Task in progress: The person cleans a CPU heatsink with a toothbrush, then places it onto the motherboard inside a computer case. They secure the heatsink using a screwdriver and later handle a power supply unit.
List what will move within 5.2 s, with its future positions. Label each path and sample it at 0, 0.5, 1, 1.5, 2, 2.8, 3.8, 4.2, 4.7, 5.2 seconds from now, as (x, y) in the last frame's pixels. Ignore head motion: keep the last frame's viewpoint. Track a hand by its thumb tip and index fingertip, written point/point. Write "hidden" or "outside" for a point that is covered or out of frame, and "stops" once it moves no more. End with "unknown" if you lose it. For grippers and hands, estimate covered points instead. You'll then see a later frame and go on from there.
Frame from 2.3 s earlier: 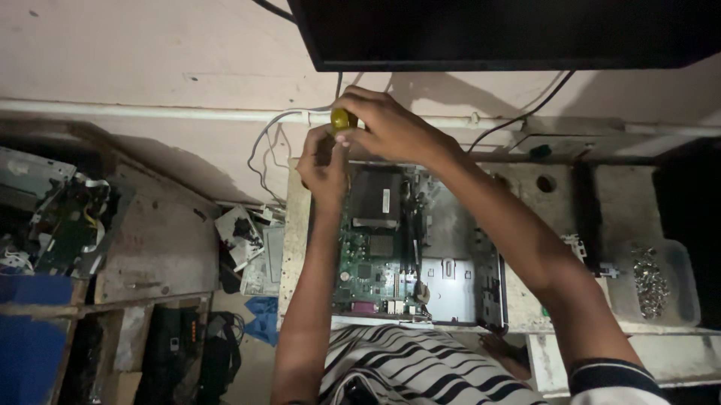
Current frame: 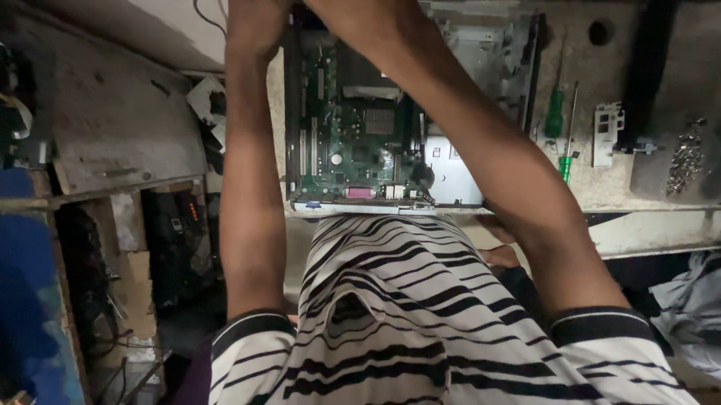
yellow screwdriver: hidden hidden hidden (635, 173) (586, 160) (577, 163) stops
open computer case with motherboard: (411, 115) (411, 115) (411, 115) (411, 115) (411, 115) (411, 115) (405, 113) (402, 112) (398, 68) (422, 66)

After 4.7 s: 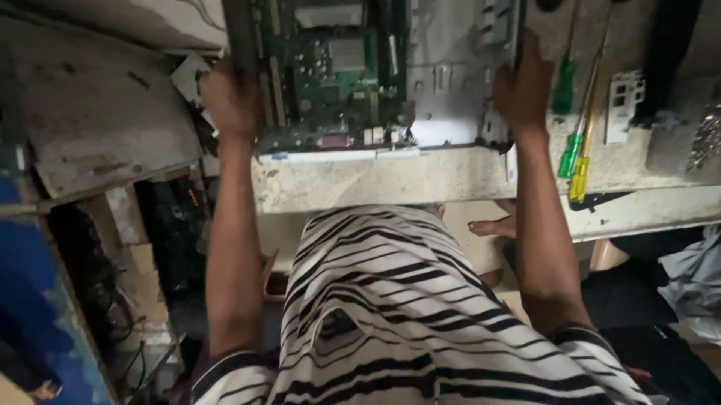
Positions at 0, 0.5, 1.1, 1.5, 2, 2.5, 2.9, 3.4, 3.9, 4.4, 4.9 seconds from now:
open computer case with motherboard: (381, 47) (408, 41) outside (366, 152) stops
gray power supply with cables: hidden hidden hidden hidden outside outside (99, 236) (215, 220) (264, 248) (349, 211) (357, 181)
left hand: (250, 55)/(244, 65) (299, 38)/(281, 39) (203, 133)/(196, 131) (155, 216)/(95, 226) (155, 218)/(92, 223) (169, 220)/(100, 217) (182, 217)/(117, 218) (164, 203)/(126, 207) (287, 226)/(307, 208) (312, 203)/(322, 198) (311, 156)/(332, 150)
right hand: (509, 61)/(513, 30) (543, 45)/(545, 12) (569, 24)/(574, 26) (238, 210)/(227, 209) outside outside (84, 200)/(95, 195) (231, 208)/(238, 210) (302, 252)/(304, 250) (427, 204)/(418, 200) (436, 192)/(421, 183)

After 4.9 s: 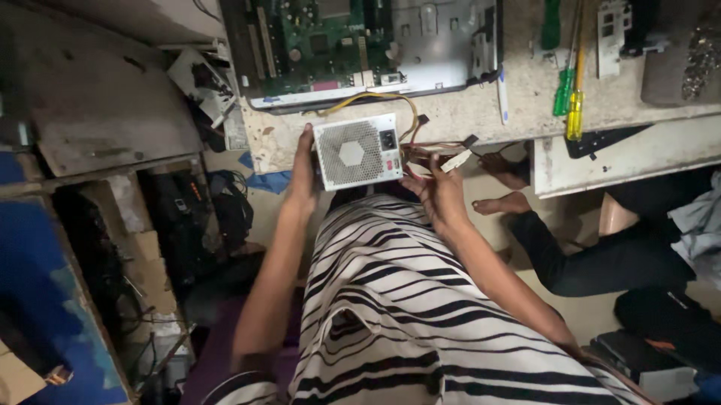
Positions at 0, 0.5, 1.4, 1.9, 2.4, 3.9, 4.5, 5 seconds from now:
gray power supply with cables: (356, 152) (368, 132) (373, 147) (428, 191) (459, 219) (425, 184) (379, 163) (361, 152)
left hand: (308, 127)/(329, 125) (331, 120)/(330, 108) (349, 148)/(329, 115) (417, 246)/(432, 225) (409, 285)/(419, 286) (396, 235)/(387, 153) (388, 218)/(359, 146) (386, 193)/(388, 130)
right hand: (435, 155)/(420, 150) (437, 147)/(430, 133) (447, 169)/(418, 172) (474, 184)/(429, 176) (472, 194)/(432, 185) (438, 187)/(403, 182) (427, 177)/(397, 187) (418, 142)/(421, 132)

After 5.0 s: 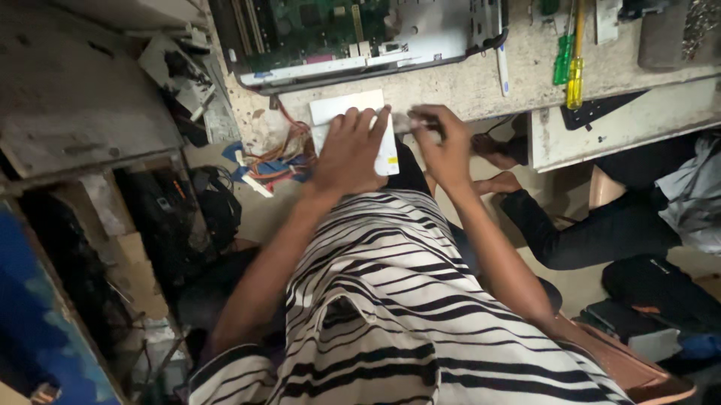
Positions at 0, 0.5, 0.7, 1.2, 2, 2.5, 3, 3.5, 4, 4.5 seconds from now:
open computer case with motherboard: (360, 32) (358, 2) (359, 6) (359, 13) outside outside (357, 4) outside stops
left hand: (382, 177)/(382, 110) (389, 173)/(392, 118) (392, 173)/(396, 111) (397, 166)/(397, 97) (271, 59)/(230, 14) (264, 55)/(233, 18) (269, 52)/(231, 0) (240, 29)/(232, 17) (249, 46)/(247, 29) (238, 40)/(229, 32)
right hand: (413, 122)/(416, 111) (345, 75)/(355, 56) (348, 74)/(358, 56) (347, 63)/(350, 38) (479, 4)/outside (478, 10)/outside (463, 12)/(480, 18) (466, 13)/(479, 24) (466, 17)/(476, 26) (475, 12)/(493, 20)

